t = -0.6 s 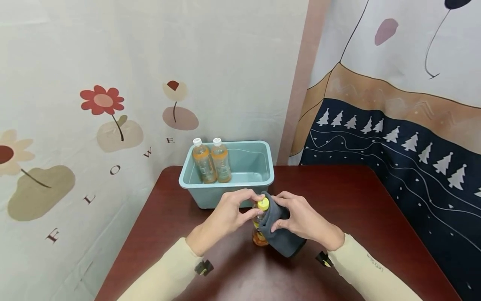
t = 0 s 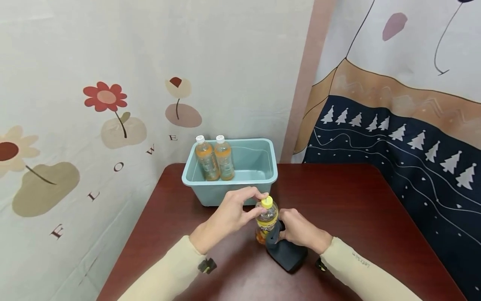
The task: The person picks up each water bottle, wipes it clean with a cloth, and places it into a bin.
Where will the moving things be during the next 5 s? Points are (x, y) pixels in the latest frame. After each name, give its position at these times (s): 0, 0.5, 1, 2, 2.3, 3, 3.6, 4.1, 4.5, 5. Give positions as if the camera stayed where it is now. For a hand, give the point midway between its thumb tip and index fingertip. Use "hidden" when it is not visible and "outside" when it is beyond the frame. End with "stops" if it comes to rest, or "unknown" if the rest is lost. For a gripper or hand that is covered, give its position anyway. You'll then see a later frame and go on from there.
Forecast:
dark gray cloth: (286, 250) (287, 250) (289, 229) (298, 218) (282, 226) (285, 245) (286, 246) (289, 226) (278, 224) (284, 223)
right hand: (266, 230) (267, 229) (270, 213) (282, 203) (265, 206) (269, 229) (270, 225) (269, 209) (259, 210) (267, 214)

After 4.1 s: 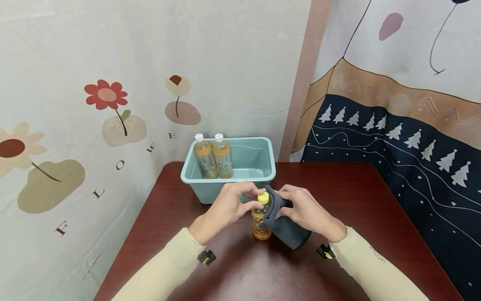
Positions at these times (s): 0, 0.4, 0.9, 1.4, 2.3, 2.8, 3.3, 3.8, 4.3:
dark gray cloth: (286, 223) (274, 221) (281, 220) (286, 238) (286, 241) (287, 231) (285, 219) (287, 222) (287, 234)
right hand: (266, 206) (256, 207) (264, 211) (265, 225) (263, 225) (267, 213) (263, 203) (267, 206) (268, 218)

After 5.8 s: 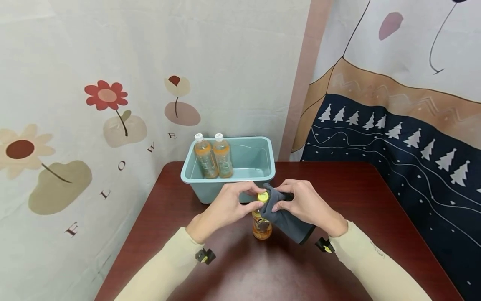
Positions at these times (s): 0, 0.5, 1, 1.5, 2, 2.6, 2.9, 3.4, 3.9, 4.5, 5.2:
dark gray cloth: (286, 217) (293, 211) (278, 215) (282, 226) (283, 241) (282, 237) (284, 226) (281, 216) (280, 216) (281, 225) (283, 240)
right hand: (265, 202) (277, 198) (263, 198) (268, 212) (265, 223) (266, 217) (267, 208) (262, 198) (263, 201) (269, 210) (267, 220)

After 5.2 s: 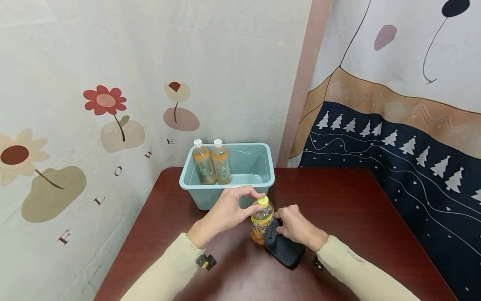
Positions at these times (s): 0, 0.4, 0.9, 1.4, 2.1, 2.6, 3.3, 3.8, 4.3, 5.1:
dark gray cloth: (283, 247) (282, 242) (284, 230) (280, 225) (282, 229) (283, 250) (283, 245) (286, 227) (284, 225) (293, 218)
right hand: (266, 226) (266, 220) (267, 212) (261, 207) (268, 215) (268, 229) (268, 223) (267, 210) (266, 208) (280, 201)

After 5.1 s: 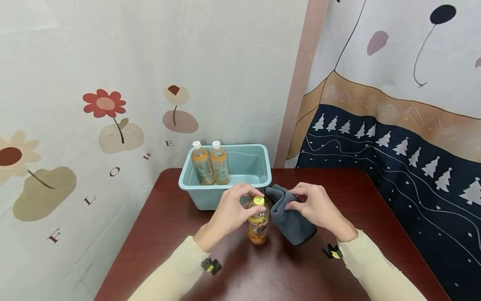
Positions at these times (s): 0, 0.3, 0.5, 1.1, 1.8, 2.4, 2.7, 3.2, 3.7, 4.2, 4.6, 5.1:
dark gray cloth: (289, 217) (288, 218) (281, 219) (275, 222) (280, 242) (281, 243) (283, 235) (280, 220) (279, 220) (280, 225) (279, 239) (279, 243)
right hand: (278, 201) (275, 202) (266, 204) (257, 210) (261, 228) (260, 227) (262, 219) (258, 207) (258, 208) (263, 214) (262, 222) (262, 228)

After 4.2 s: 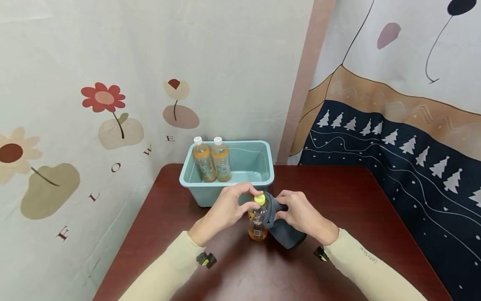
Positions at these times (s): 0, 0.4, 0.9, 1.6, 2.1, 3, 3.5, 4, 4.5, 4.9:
dark gray cloth: (283, 225) (281, 237) (281, 241) (283, 223) (281, 215) (282, 228) (281, 239) (281, 239) (284, 227) (283, 217)
right hand: (265, 212) (264, 220) (264, 226) (265, 208) (262, 201) (265, 214) (264, 224) (263, 224) (265, 212) (262, 202)

